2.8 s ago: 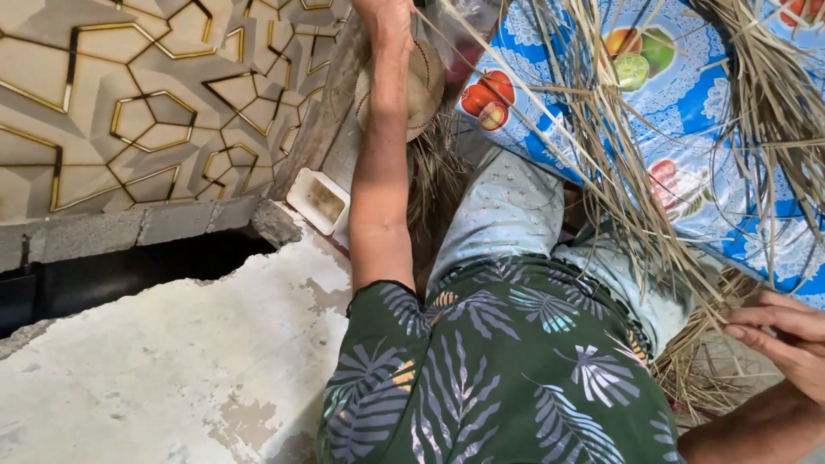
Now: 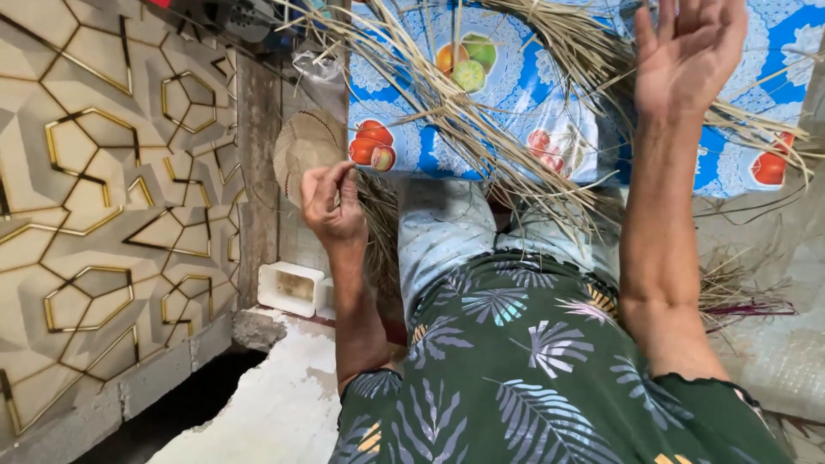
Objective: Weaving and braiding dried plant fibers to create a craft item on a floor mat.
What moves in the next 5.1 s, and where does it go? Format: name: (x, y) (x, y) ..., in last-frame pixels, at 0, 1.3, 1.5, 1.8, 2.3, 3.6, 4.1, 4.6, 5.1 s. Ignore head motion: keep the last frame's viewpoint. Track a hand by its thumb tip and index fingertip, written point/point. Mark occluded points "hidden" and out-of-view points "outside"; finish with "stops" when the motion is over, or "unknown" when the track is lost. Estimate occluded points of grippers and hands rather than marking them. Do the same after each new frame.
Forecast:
single dried fiber strip: hidden hidden (475, 175) (409, 169) (414, 124) (451, 219) (430, 201) (436, 157) (455, 186)
left hand: (352, 170)/(349, 162) (435, 176)/(426, 173) (473, 179)/(464, 179) (318, 158)/(319, 150) (388, 120)/(400, 124) (322, 73)/(328, 83) (442, 196)/(480, 149) (352, 64)/(367, 65) unknown
right hand: (723, 11)/outside (600, 123)/(618, 100) (490, 178)/(478, 169) (491, 191)/(489, 195) (475, 244)/(483, 237) (482, 228)/(485, 222) (456, 226)/(467, 227) (487, 223)/(493, 218) (504, 227)/(506, 224)

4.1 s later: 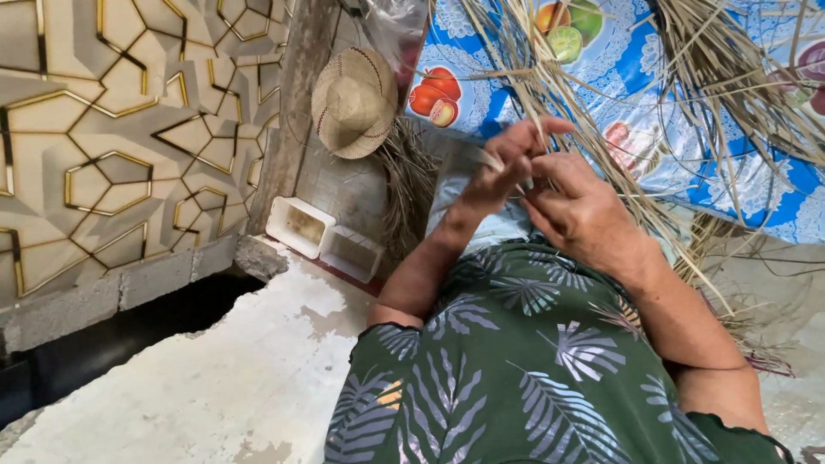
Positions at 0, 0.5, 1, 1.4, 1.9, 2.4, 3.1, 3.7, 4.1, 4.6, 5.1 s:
partly woven bundle of dried fibers: (539, 80) (539, 80) (539, 80) (539, 80) (539, 80) (539, 80) (524, 91) (517, 105) (518, 102) (514, 100) (523, 95)
single dried fiber strip: (503, 165) (517, 120) (533, 156) (564, 133) (545, 141) (421, 109) (489, 105) (545, 102) (565, 102) (538, 108) (452, 62)
left hand: (524, 161)/(572, 122) outside unknown
right hand: (522, 198)/(532, 202) (550, 203)/(558, 200) (574, 211)/(576, 209) (566, 147)/(572, 155) (561, 139)/(565, 137) (625, 78)/(632, 77) (546, 109)/(546, 95) (508, 71)/(518, 84) (505, 69)/(516, 79) (517, 78)/(519, 92) (534, 76)/(528, 82)

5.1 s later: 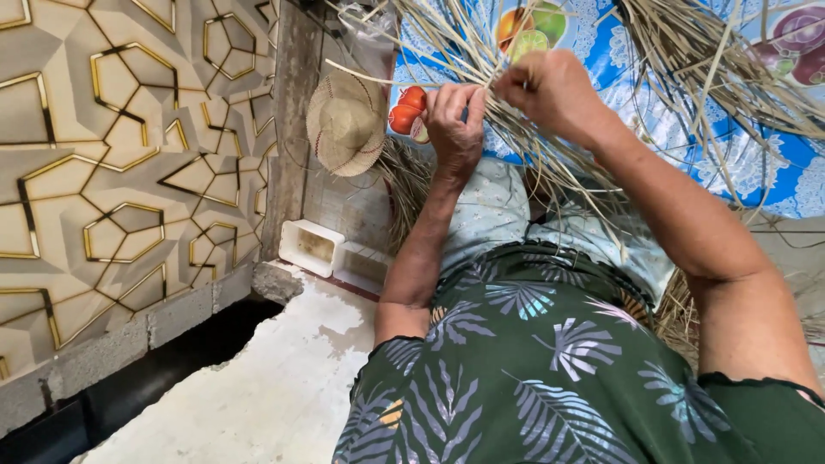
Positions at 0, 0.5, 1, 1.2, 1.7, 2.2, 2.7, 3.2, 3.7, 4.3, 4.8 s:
single dried fiber strip: (419, 84) (405, 79) (411, 72) (417, 69) (411, 65) (413, 69) (412, 78) hidden hidden hidden hidden
left hand: (481, 91)/(481, 92) (478, 92)/(479, 92) (484, 100)/(479, 104) (483, 97)/(481, 101) (484, 90)/(482, 101) (485, 96)/(478, 108) (399, 57)/(402, 56) (469, 121)/(474, 123) (469, 44)/(484, 28) (465, 26)/(482, 12) (467, 21)/(486, 4)
right hand: (500, 87)/(495, 93) (501, 100)/(503, 110) (487, 100)/(470, 108) (476, 87)/(475, 81) (492, 120)/(508, 123) (517, 119)/(521, 93) (519, 130)/(518, 119) (523, 131)/(510, 123) (507, 145)/(534, 71) (516, 173)/(509, 157) (506, 187)/(493, 159)

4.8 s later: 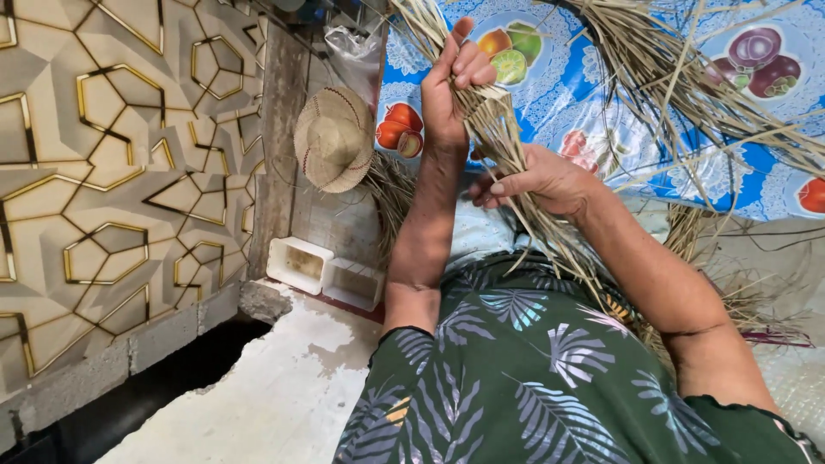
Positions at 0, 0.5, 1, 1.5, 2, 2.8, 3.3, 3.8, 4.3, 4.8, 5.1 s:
partly woven bundle of dried fibers: (487, 113) (486, 123) (533, 101) (523, 103) (522, 103) (520, 103) (516, 108) (519, 111) stops
left hand: (450, 40)/(468, 24) (432, 38)/(449, 20) (412, 77)/(430, 79) (486, 115)/(491, 98) (506, 112)/(489, 103) (511, 113)/(488, 111) (511, 116)/(483, 116) (509, 122)/(474, 117) (493, 121)/(489, 116) (504, 122)/(488, 119) (502, 125)/(487, 118)
right hand: (493, 194)/(479, 169) (496, 168)/(498, 175) (530, 147)/(525, 158) (525, 149)/(538, 166) (519, 152)/(539, 173) (511, 158)/(531, 177) (504, 163)/(518, 180) (513, 160)/(524, 162) (530, 165)/(538, 119) (523, 169)/(534, 123) (523, 169)/(533, 126)

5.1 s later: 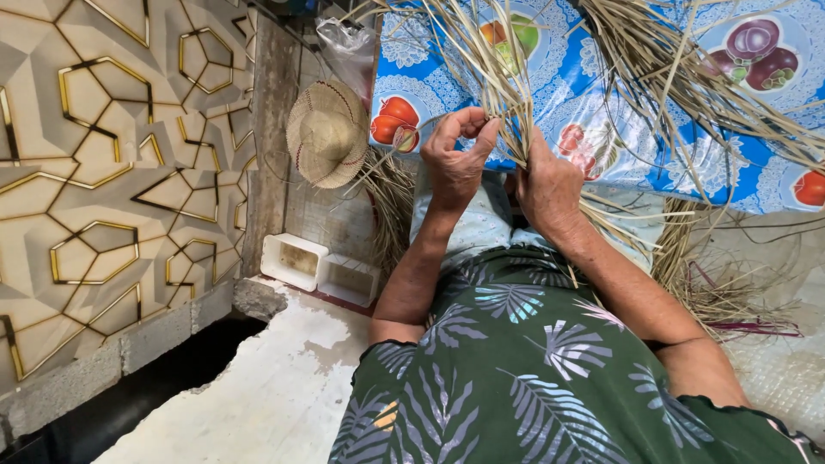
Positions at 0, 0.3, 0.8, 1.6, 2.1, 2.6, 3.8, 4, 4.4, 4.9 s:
partly woven bundle of dried fibers: (512, 111) (510, 111) (508, 112) (480, 137) (483, 137) (516, 123) (519, 118) (517, 118) (511, 119) (502, 126)
left hand: (498, 121)/(482, 114) (497, 123)/(482, 116) (509, 124)/(479, 120) (480, 87)/(477, 91) (468, 77)/(467, 26) (447, 17)/outside (506, 126)/(494, 117) (504, 126)/(491, 119) (510, 126)/(488, 124) (497, 122)/(482, 95)
right hand: (519, 165)/(529, 122) (518, 167)/(526, 125) (515, 168)/(524, 128) (512, 180)/(509, 134) (497, 206)/(483, 208) (516, 179)/(500, 184) (508, 177)/(511, 183) (504, 176)/(508, 182) (500, 176)/(503, 183) (502, 175)/(508, 177)

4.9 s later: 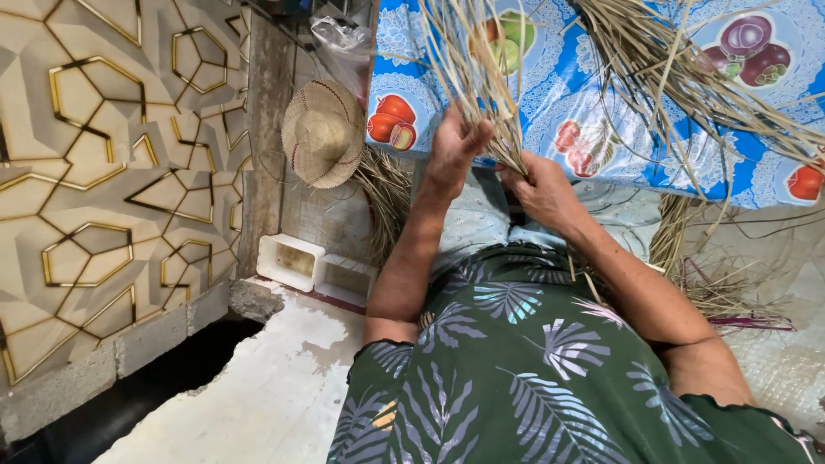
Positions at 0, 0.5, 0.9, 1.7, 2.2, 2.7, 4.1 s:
partly woven bundle of dried fibers: (500, 122) (477, 142) (492, 180) (511, 119) (512, 119) (512, 105) (506, 88)
left hand: (496, 118)/(480, 92) (484, 103)/(489, 86) (503, 124)/(514, 121) (485, 118)/(488, 109) (494, 107)/(492, 108) (527, 107)/(500, 104) outside
right hand: (500, 172)/(506, 174) (498, 196)/(516, 186) (502, 214)/(490, 187) (500, 148)/(514, 157) (497, 146)/(509, 155) (497, 141)/(508, 147) (493, 129)/(514, 146)

